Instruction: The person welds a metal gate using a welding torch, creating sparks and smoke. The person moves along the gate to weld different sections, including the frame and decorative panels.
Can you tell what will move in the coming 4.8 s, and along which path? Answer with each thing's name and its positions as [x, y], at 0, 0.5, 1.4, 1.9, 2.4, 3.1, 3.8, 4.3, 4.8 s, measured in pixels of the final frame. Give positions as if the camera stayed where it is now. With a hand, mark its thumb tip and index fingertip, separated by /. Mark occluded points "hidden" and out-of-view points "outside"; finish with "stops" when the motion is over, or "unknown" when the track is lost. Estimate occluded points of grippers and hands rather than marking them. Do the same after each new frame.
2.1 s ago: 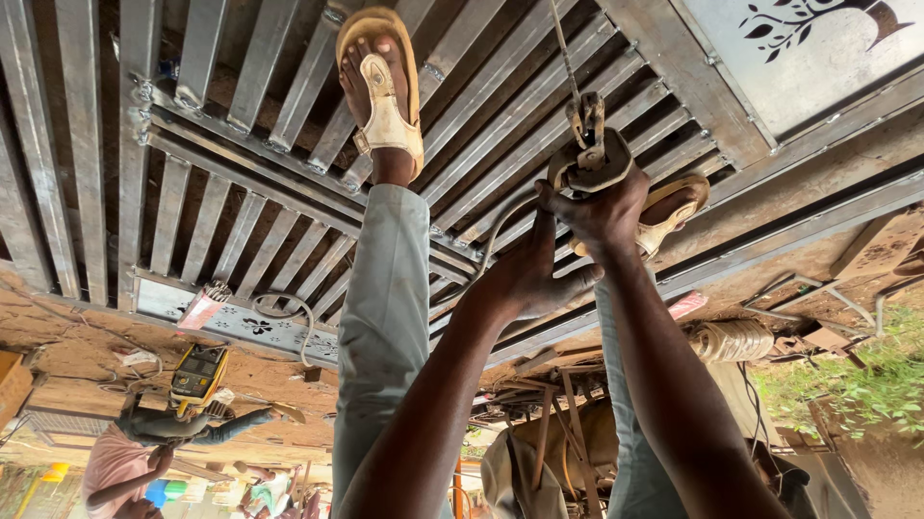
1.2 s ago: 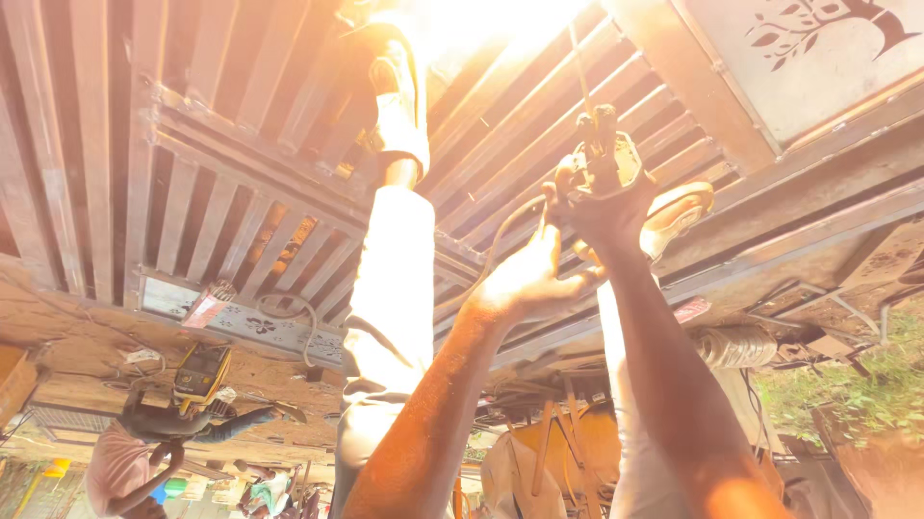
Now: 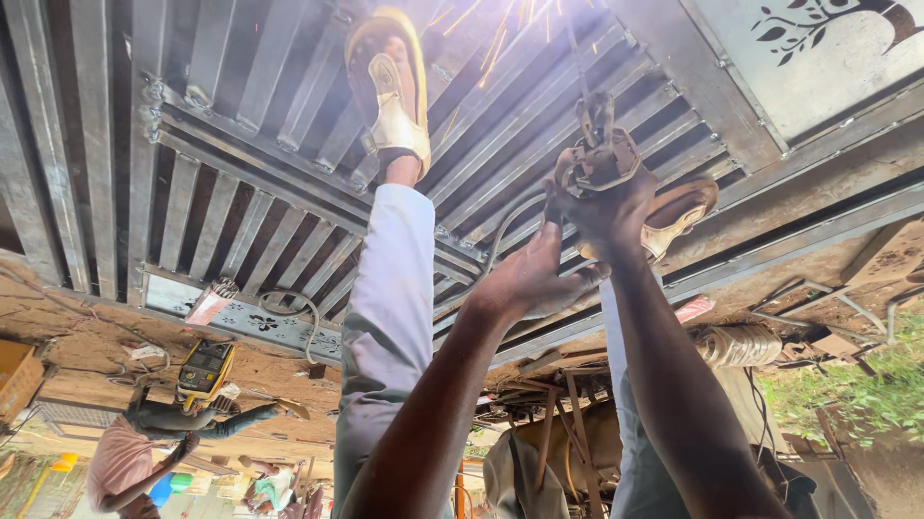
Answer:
left hand: [611, 274]/[542, 215] [606, 279]/[543, 187] [611, 272]/[544, 213] [611, 282]/[547, 184] [603, 273]/[543, 216] [613, 283]/[545, 186] [600, 274]/[560, 195] [600, 273]/[547, 213] [612, 271]/[547, 200]
right hand: [544, 179]/[572, 153] [551, 174]/[577, 152] [547, 171]/[571, 153] [554, 178]/[585, 147] [546, 175]/[578, 152] [545, 175]/[583, 137] [546, 172]/[582, 135] [553, 172]/[571, 161] [549, 174]/[575, 155]

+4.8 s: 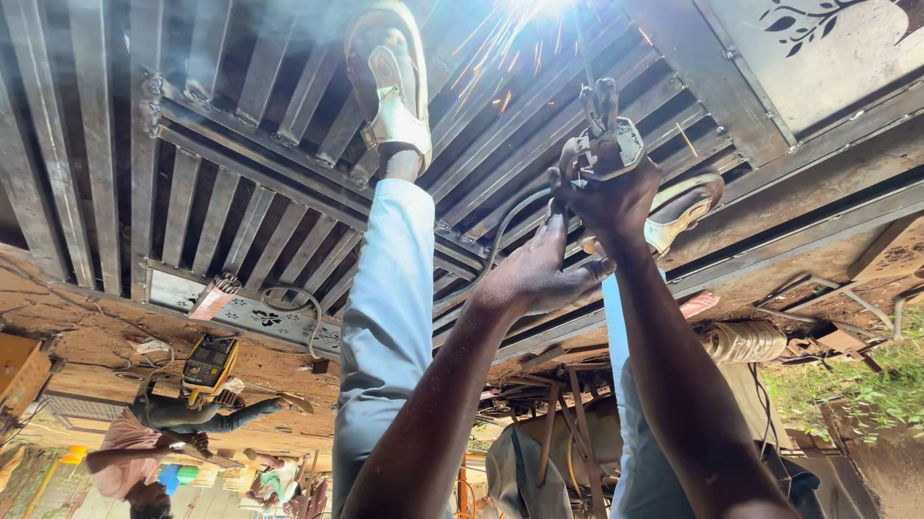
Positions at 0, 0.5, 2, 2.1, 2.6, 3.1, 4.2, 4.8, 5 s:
welding electrode holder with rod: [606, 141] [607, 140] [629, 180] [625, 191] [605, 171] [608, 159] stops
left hand: [614, 269]/[549, 198] [612, 267]/[548, 207] [596, 292]/[554, 203] [596, 292]/[547, 220] [589, 282]/[540, 185] [597, 276]/[540, 188] [597, 274]/[536, 202] [595, 278]/[549, 186] [605, 272]/[542, 196]
right hand: [552, 172]/[577, 153] [549, 173]/[571, 157] [557, 219]/[615, 167] [556, 225]/[601, 186] [544, 193]/[585, 163] [543, 185]/[584, 157] [552, 182]/[576, 164] [554, 184]/[599, 156] [555, 183]/[577, 166]

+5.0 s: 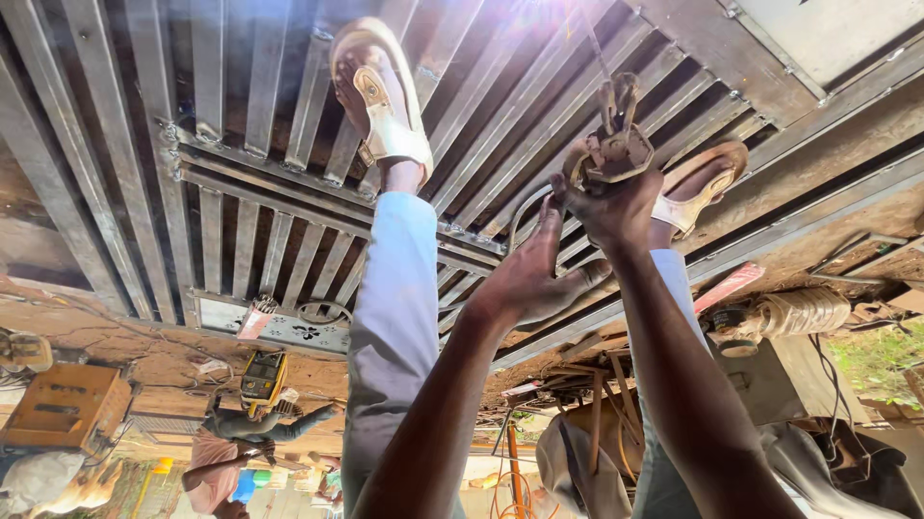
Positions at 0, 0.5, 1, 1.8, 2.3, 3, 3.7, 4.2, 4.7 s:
left hand: [617, 265]/[547, 190] [596, 274]/[547, 187] [605, 267]/[554, 183] stops
right hand: [556, 176]/[580, 155] [553, 173]/[591, 140] [556, 173]/[592, 142] [556, 174]/[580, 152] [561, 169]/[594, 144] [560, 169]/[601, 139] [555, 169]/[573, 158] [559, 169]/[585, 150] [557, 171]/[578, 147]

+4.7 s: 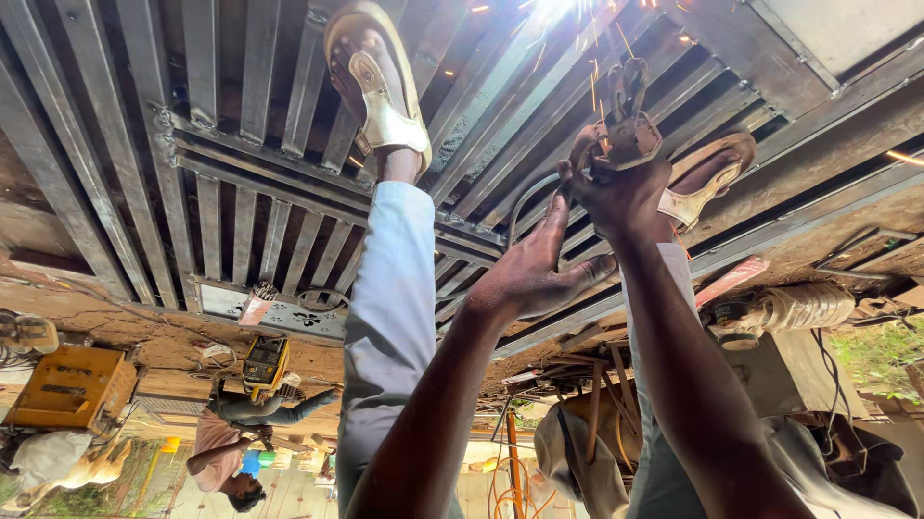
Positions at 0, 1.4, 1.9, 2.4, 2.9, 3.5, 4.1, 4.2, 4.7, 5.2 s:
welding electrode holder with rod: [627, 130] [622, 147] [627, 142] [624, 147] [623, 142] [621, 145] [621, 155] [618, 151] [623, 143] [620, 139]
right hand: [560, 164]/[581, 140] [556, 169]/[595, 143] [560, 167]/[583, 156] [560, 175]/[597, 153] [562, 166]/[589, 145] [564, 170]/[583, 166] [558, 181]/[597, 149] [556, 174]/[591, 145] [556, 158]/[575, 156] [557, 166]/[579, 150]

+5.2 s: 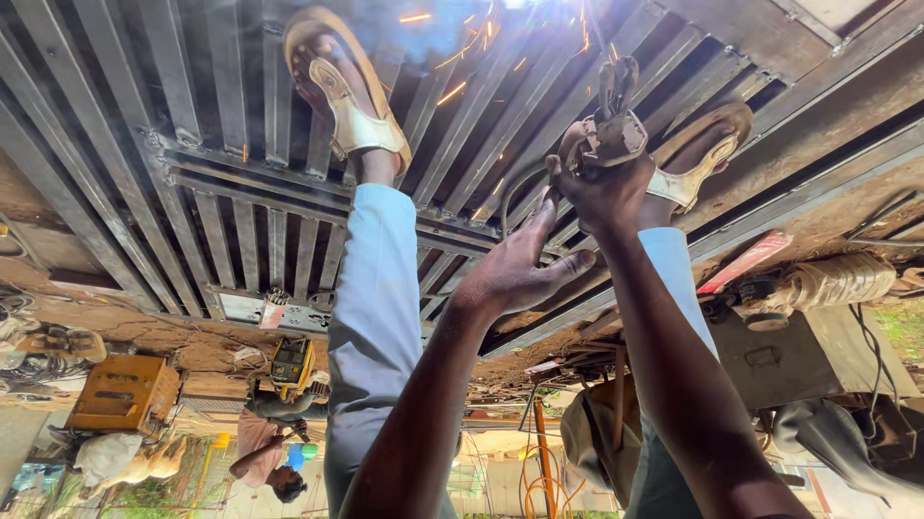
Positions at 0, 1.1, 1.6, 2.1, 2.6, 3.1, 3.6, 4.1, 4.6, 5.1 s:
welding electrode holder with rod: [614, 128] [611, 123] [623, 136] [598, 126] [603, 122] [596, 121] stops
left hand: [591, 258]/[539, 195] [595, 257]/[542, 192] [590, 259]/[549, 173] [586, 247]/[531, 171] [585, 251]/[543, 200] [581, 255]/[535, 182] [575, 253]/[530, 172] [580, 249]/[531, 190] [574, 253]/[532, 185] [574, 252]/[533, 178]
right hand: [550, 160]/[572, 142] [550, 154]/[574, 130] [557, 159]/[589, 132] [545, 155]/[577, 122] [539, 152]/[573, 126] [537, 152]/[571, 119] [533, 162]/[570, 123] [537, 156]/[569, 128] [566, 152]/[572, 120] [540, 160]/[567, 136]

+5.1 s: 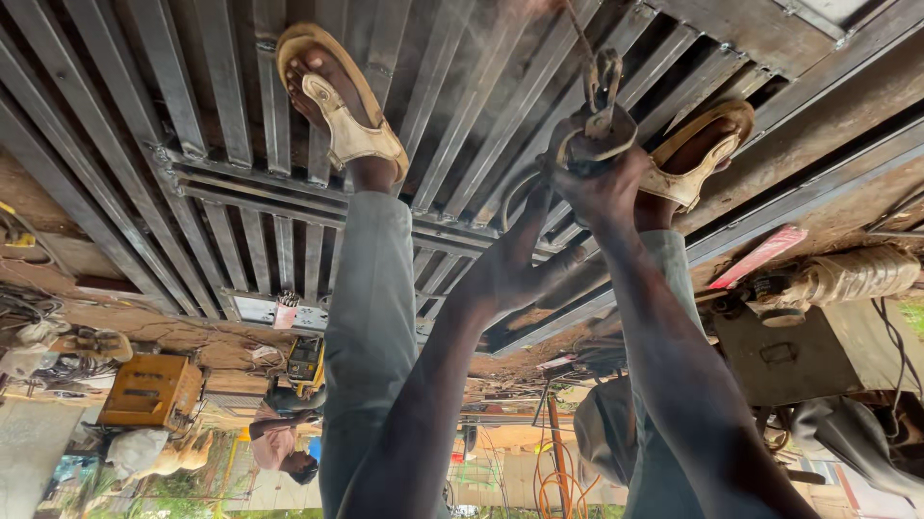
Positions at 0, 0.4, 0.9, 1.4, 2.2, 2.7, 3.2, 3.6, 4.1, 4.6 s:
welding electrode holder with rod: [601, 123] [601, 117] [606, 120] [593, 148] [503, 172] [468, 105] [477, 98] [482, 93] [482, 88] [476, 82]
left hand: [580, 251]/[539, 176] [586, 252]/[539, 187] [584, 255]/[545, 186] [566, 261]/[533, 173] [504, 199]/[458, 156] [508, 137]/[428, 97] [512, 128]/[446, 91] [516, 127]/[449, 88] [515, 123]/[446, 85] [511, 119]/[456, 79]
right hand: [547, 158]/[574, 133] [541, 153]/[570, 120] [575, 148]/[585, 104] [555, 187]/[587, 143] [512, 234]/[553, 180] [542, 234]/[574, 193] [534, 229]/[561, 190] [530, 225]/[555, 187] stops

